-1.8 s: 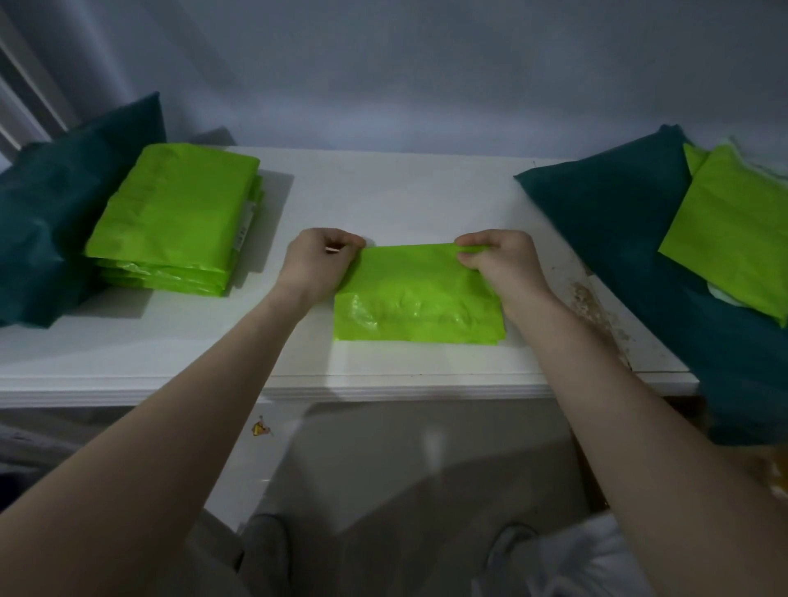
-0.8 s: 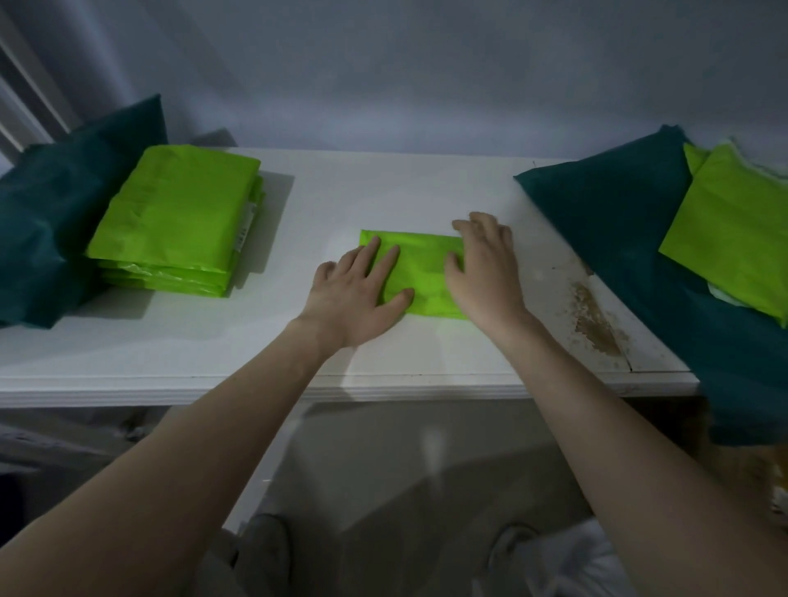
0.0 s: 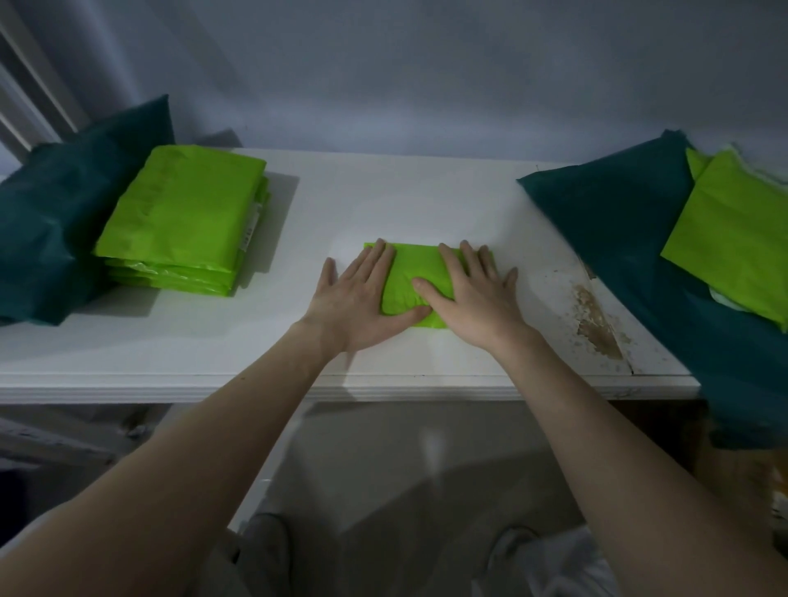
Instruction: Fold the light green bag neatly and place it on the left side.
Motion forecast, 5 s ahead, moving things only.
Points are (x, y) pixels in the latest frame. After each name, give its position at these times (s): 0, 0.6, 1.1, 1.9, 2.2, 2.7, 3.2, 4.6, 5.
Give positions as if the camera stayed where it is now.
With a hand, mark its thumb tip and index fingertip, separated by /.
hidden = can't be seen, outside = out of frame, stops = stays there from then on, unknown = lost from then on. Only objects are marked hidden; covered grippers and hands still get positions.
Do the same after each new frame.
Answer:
light green plastic mailer bag: (421, 283) (438, 270) (435, 251) (434, 247) (435, 248) (427, 249) (427, 249) (403, 254) (393, 230)
left hand: (428, 307)/(390, 243) (398, 322)/(393, 282) (405, 313)/(388, 263) (414, 302)/(397, 255) (422, 299)/(401, 261) (422, 309)/(419, 284) (435, 304)/(425, 274) (380, 262)/(369, 250) (350, 240)/(355, 213)
right hand: (417, 278)/(442, 242) (426, 267)/(442, 229) (398, 294)/(397, 278) (411, 280)/(420, 278) (429, 282)/(434, 266) (429, 290)/(439, 269) (468, 292)/(476, 280) (442, 261)/(463, 272) (419, 258)/(441, 230)

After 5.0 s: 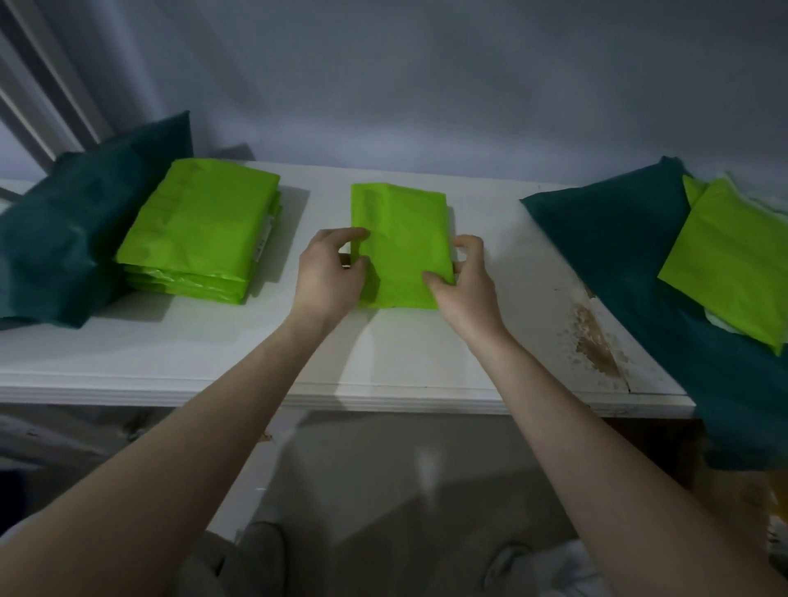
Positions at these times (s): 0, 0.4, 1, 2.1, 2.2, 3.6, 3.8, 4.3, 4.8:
light green plastic mailer bag: (401, 246) (341, 215) (191, 203) (197, 213) stops
light green plastic mailer bag: (733, 257) (733, 257) (733, 257) (733, 257) (733, 257) outside outside outside (714, 198)
left hand: (360, 254)/(366, 229) (289, 218)/(301, 189) (144, 211)/(155, 187) (209, 170)/(193, 109) (229, 158)/(213, 92) (717, 292)/(686, 243) (715, 292)/(688, 245) (710, 277)/(709, 237) (622, 231)/(611, 199)
right hand: (425, 274)/(447, 247) (363, 259)/(373, 217) (208, 233)/(229, 202) (252, 178)/(267, 113) (279, 164)/(294, 96) (760, 319)/outside (765, 317)/outside outside (694, 237)/(719, 220)

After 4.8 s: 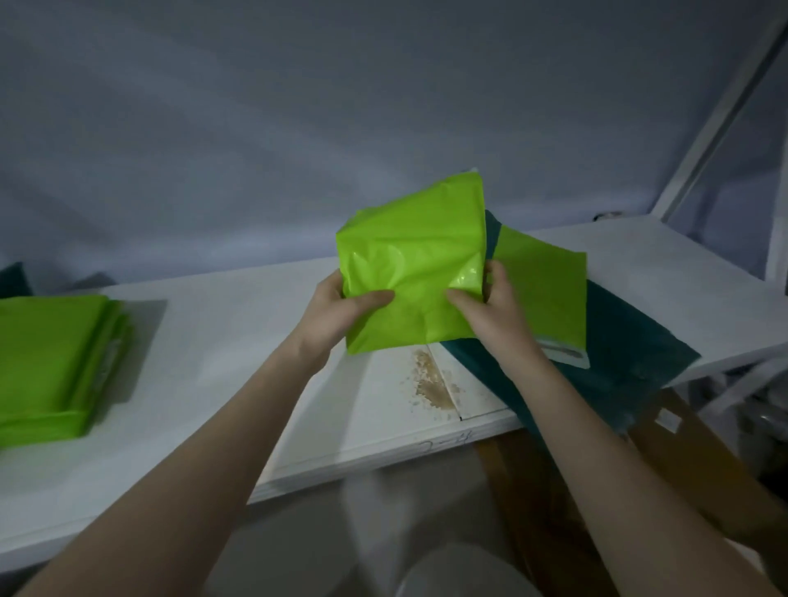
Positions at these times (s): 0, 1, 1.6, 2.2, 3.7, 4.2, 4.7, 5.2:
light green plastic mailer bag: (414, 267) (233, 367) (254, 381) (251, 382) (257, 384) (267, 383) (254, 384) (260, 383)
left hand: (392, 294)/(384, 270) (182, 334)/(175, 299) (253, 379)/(254, 359) (252, 390)/(253, 377) (251, 361)/(244, 336) (260, 366)/(238, 334) (219, 357)/(205, 328) (215, 381)/(195, 352)
right hand: (446, 287)/(460, 270) (297, 355)/(296, 334) (296, 348)/(317, 327) (274, 381)/(287, 371) (258, 370)/(273, 334) (301, 353)/(316, 324) (309, 339)/(327, 314) (315, 362)/(327, 328)

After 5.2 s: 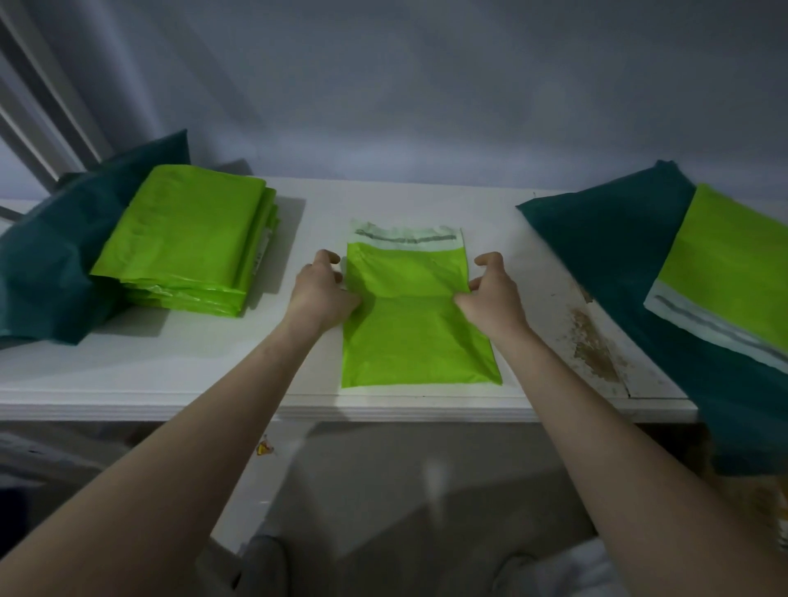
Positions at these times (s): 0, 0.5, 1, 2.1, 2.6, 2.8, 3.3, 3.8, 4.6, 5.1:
light green plastic mailer bag: (412, 305) (416, 293) (421, 296) (423, 319) (423, 318) (417, 317) (424, 315) (417, 306) (428, 298) (436, 293)
left hand: (357, 293)/(337, 259) (351, 267)/(352, 263) (341, 261)/(353, 267) (376, 291)/(369, 277) (396, 303)/(374, 274) (379, 286)/(369, 263) (390, 338)/(385, 287) (392, 318)/(388, 276) (383, 352)/(375, 317) (390, 343)/(387, 299)
right hand: (459, 297)/(475, 263) (471, 286)/(465, 280) (494, 259)/(474, 267) (470, 292)/(460, 271) (474, 298)/(458, 277) (461, 287)/(451, 269) (400, 337)/(400, 294) (400, 325)/(429, 272) (391, 343)/(394, 324) (396, 340)/(402, 319)

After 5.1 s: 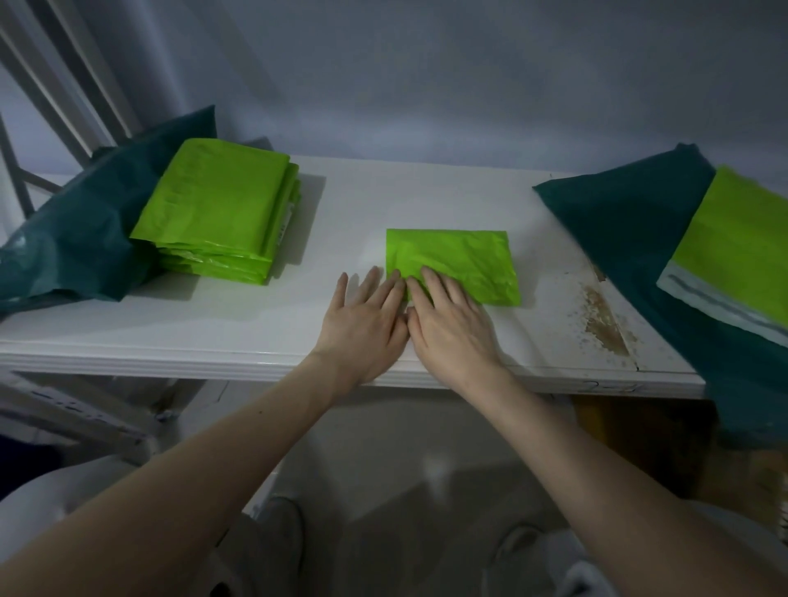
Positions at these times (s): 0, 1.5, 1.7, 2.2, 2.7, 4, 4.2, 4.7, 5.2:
light green plastic mailer bag: (452, 266) (453, 259) (454, 259) (458, 282) (447, 283) (207, 184) (209, 192) (210, 186) (217, 188)
left hand: (406, 312)/(404, 272) (432, 308)/(425, 266) (433, 308)/(424, 267) (437, 298)/(411, 278) (417, 271)/(404, 254) (162, 184)/(178, 160) (186, 183)/(184, 161) (188, 188)/(178, 151) (229, 130)/(221, 78)
right hand: (412, 310)/(417, 292) (482, 302)/(494, 278) (484, 306)/(497, 282) (501, 275)/(511, 268) (475, 289)/(488, 265) (219, 204)/(249, 178) (218, 204)/(249, 168) (221, 206)/(250, 158) (285, 143)/(307, 86)

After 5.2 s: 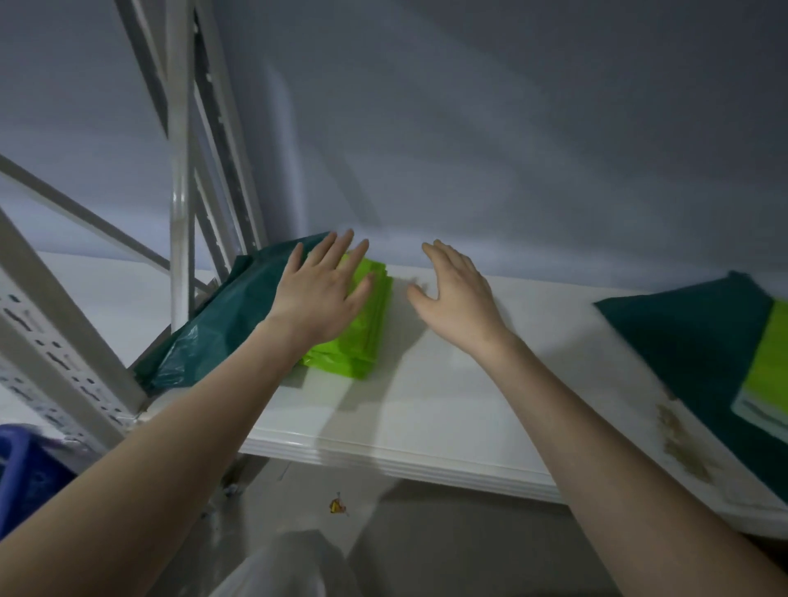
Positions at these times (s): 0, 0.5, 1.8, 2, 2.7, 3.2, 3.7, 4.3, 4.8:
light green plastic mailer bag: (768, 367) (768, 367) outside outside (638, 326) (499, 385) (511, 402) (517, 336) (523, 328)
left hand: (371, 270)/(365, 232) (615, 275)/(600, 228) (771, 398)/(769, 375) (786, 422)/outside (620, 346)/(625, 312) (467, 371)/(473, 332) (500, 357)/(519, 330) (504, 315)/(454, 266) (505, 333)/(493, 322)
right hand: (409, 280)/(425, 238) (665, 288)/(690, 244) outside outside (708, 377)/(701, 345) (555, 382)/(550, 377) (536, 372)/(517, 317) (569, 332)/(584, 345) (577, 326)/(582, 339)

